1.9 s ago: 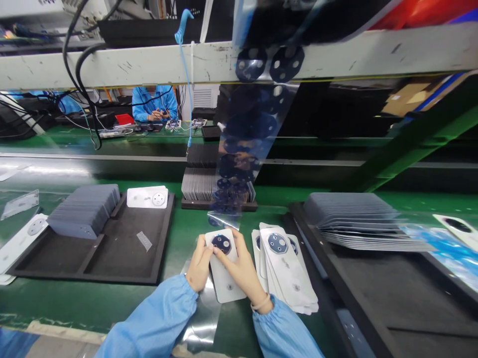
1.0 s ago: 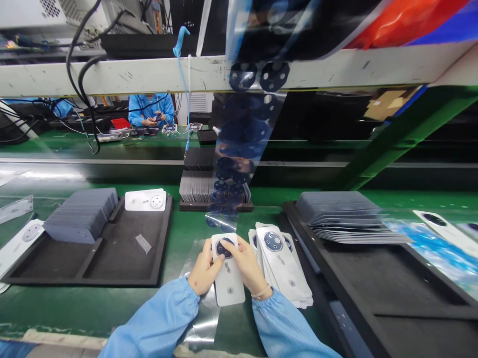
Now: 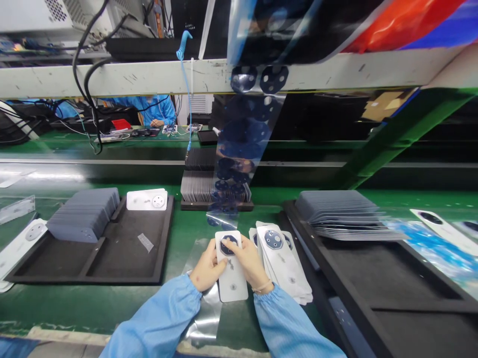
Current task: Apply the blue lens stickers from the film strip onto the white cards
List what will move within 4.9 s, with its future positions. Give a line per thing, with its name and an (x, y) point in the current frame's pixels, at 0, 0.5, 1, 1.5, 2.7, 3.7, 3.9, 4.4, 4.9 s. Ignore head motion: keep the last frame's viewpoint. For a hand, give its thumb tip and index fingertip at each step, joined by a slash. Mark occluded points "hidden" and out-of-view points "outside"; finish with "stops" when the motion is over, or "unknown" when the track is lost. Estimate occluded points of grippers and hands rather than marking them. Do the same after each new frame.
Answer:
white phone-back card: (231, 266) (231, 267) (230, 265) (226, 253) (288, 253) stops
white phone-back card: (146, 201) (146, 201) (146, 201) (146, 201) (144, 200) (204, 233) (200, 231) (213, 242) (225, 253)
clear film strip of blue stickers: (238, 156) (238, 156) (238, 156) (238, 156) (236, 160) (232, 155) (229, 152) (240, 151) (240, 151)
left hand: (232, 257)/(228, 242) (233, 259)/(228, 242) (230, 254)/(222, 234) (229, 247)/(220, 231) (155, 204)/(150, 195) (203, 216)/(203, 218) (197, 215)/(198, 217) (209, 227)/(208, 228) (215, 235)/(217, 233)
right hand: (223, 239)/(225, 238) (221, 241)/(225, 238) (227, 246)/(222, 238) (220, 254)/(232, 227) (228, 230)/(229, 214) (230, 233)/(223, 236) (223, 239)/(216, 243) (229, 232)/(234, 231) (229, 230)/(234, 231)

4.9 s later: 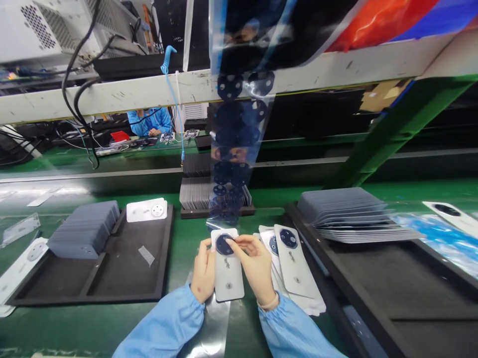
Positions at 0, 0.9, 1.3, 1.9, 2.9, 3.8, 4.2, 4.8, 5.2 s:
white phone-back card: (227, 265) (230, 267) (230, 268) (229, 267) (233, 268) (236, 270) (235, 265) (277, 262) (295, 260)
round blue lens sticker: (225, 245) (226, 244) (226, 244) (227, 244) (229, 248) (232, 247) (231, 244) (263, 239) (288, 236)
left hand: (216, 246)/(218, 243) (218, 246)/(219, 244) (217, 246)/(218, 245) (218, 247)/(219, 244) (232, 253)/(219, 251) (227, 251)/(223, 250) (229, 248)/(224, 252) (163, 212)/(158, 199) (154, 216)/(148, 201)
right hand: (230, 240)/(235, 240) (231, 240)/(239, 243) (230, 241)/(237, 242) (230, 242)/(236, 243) (229, 240)/(229, 239) (230, 238)/(231, 241) (227, 270)/(232, 239) (262, 253)/(267, 233) (211, 237)/(213, 216)

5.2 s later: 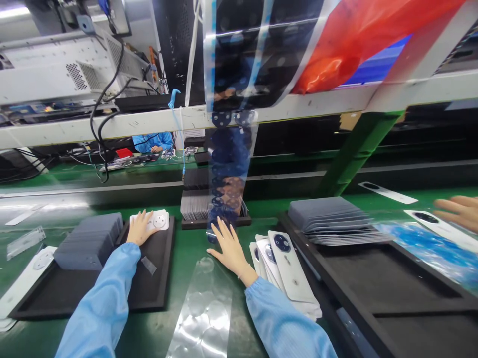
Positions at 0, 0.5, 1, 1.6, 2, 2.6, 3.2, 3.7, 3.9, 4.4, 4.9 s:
white phone-back card: (150, 221) (150, 229) (200, 276) (193, 259) (177, 247) (214, 271) (214, 271) (213, 272) (213, 272) (213, 272) (215, 275)
clear film strip of blue stickers: (229, 179) (226, 192) (226, 186) (228, 182) (229, 182) (225, 179) stops
round blue lens sticker: hidden hidden hidden (217, 260) (225, 254) (214, 250) (214, 254) stops
left hand: (157, 227)/(151, 213) (150, 223)/(150, 224) (206, 258)/(206, 261) (192, 245)/(192, 247) (168, 240)/(168, 242) (212, 259)/(206, 254) (211, 261)/(210, 255) (210, 262)/(210, 255) (211, 261)/(210, 255) (210, 261)/(210, 257) (209, 261)/(208, 263)
right hand: (211, 247)/(213, 226) (206, 279)/(206, 257) (212, 272)/(213, 248) (220, 257)/(223, 258) (227, 246)/(230, 248) (218, 251)/(225, 257) (216, 255)/(225, 261) (216, 256)/(225, 260) (216, 256)/(225, 260) (216, 255)/(225, 260) (213, 258)/(221, 257)

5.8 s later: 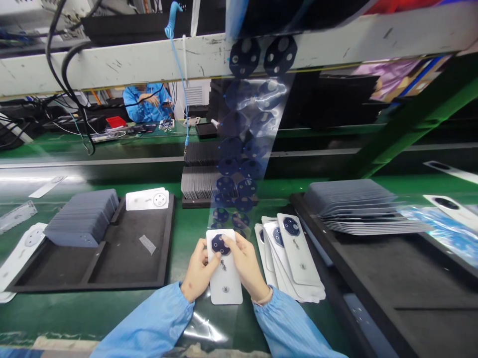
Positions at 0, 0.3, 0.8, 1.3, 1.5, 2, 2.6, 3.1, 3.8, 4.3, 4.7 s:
white phone-back card: (224, 266) (219, 265) (227, 265) (261, 242) (294, 246) (299, 249) stops
white phone-back card: (147, 200) (147, 200) (147, 200) (147, 200) (147, 200) (147, 200) (145, 202) (144, 205) (227, 242) (209, 232) (211, 231)
clear film strip of blue stickers: (246, 149) (246, 149) (246, 149) (246, 149) (246, 149) (246, 149) (244, 159) (248, 158) (246, 153) (234, 153) (248, 148)
round blue lens sticker: (221, 245) (216, 240) (222, 243) (255, 227) (287, 223) (292, 225) stops
left hand: (223, 251)/(215, 250) (219, 247)/(210, 246) (227, 257)/(218, 250) (210, 241)/(211, 235) (192, 236)/(190, 225) (153, 210)/(149, 193) (150, 211)/(146, 193) (145, 202)/(137, 203) (216, 227)/(213, 231) (200, 222)/(199, 226) (198, 227)/(198, 230)
right hand: (223, 235)/(219, 238) (222, 239)/(215, 229) (227, 233)/(222, 235) (255, 251)/(256, 230) (278, 239)/(283, 223) (240, 240)/(257, 211) (233, 243)/(235, 216) (235, 240)/(232, 235) (242, 237)/(232, 234) (232, 246)/(228, 252) (239, 242)/(245, 227)

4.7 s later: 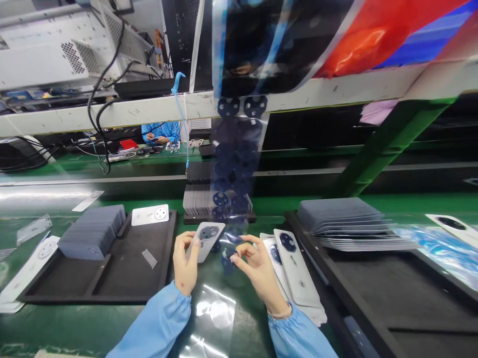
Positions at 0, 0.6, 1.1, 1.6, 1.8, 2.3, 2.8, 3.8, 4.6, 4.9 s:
white phone-back card: (206, 242) (228, 273) (227, 274) (227, 275) (227, 275) (226, 278) (230, 279) (233, 283) (236, 282) (235, 267)
round blue lens sticker: (229, 258) (228, 254) (229, 255) (228, 254) (228, 255) (225, 257) (229, 262) (229, 260) (233, 257) (229, 247)
left hand: (197, 240)/(197, 243) (223, 259)/(220, 252) (221, 259)/(224, 251) (221, 259)/(223, 251) (220, 259)/(223, 252) (220, 260)/(223, 258) (232, 268)/(226, 261) (233, 265)/(224, 260) (232, 265)/(226, 255) (225, 254)/(225, 251)
right hand: (233, 254)/(240, 241) (233, 251)/(236, 254) (232, 252)/(235, 254) (232, 252)/(235, 254) (232, 253)/(235, 254) (228, 255)/(231, 257) (224, 255)/(227, 252) (233, 250)/(227, 248) (240, 248)/(235, 238) (229, 278)/(235, 247)

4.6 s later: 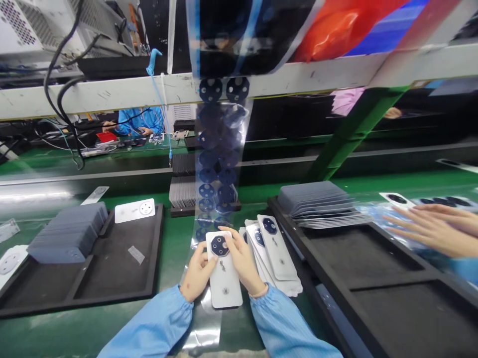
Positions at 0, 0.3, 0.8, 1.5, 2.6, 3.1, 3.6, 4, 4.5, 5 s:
white phone-back card: (223, 268) (221, 254) (266, 250) (274, 241) stops
white phone-back card: (134, 211) (134, 211) (133, 212) (138, 210) (190, 247) (205, 250) (215, 261) stops
clear film strip of blue stickers: (219, 162) (219, 162) (219, 162) (217, 172) (216, 165) (218, 158) stops
round blue lens sticker: (220, 246) (215, 237) (263, 235) (269, 223) stops
round blue lens sticker: hidden hidden hidden hidden (203, 248) (214, 245) stops
left hand: (219, 254)/(213, 245) (211, 243)/(211, 241) (148, 210)/(145, 203) (132, 203)/(133, 204) (191, 226)/(194, 231) (195, 234)/(198, 237) (208, 246)/(210, 242) stops
right hand: (226, 236)/(222, 228) (216, 266)/(221, 236) (256, 240)/(262, 221) (212, 236)/(210, 219) (205, 257)/(194, 258) (216, 239)/(220, 239) (217, 239)/(222, 243) stops

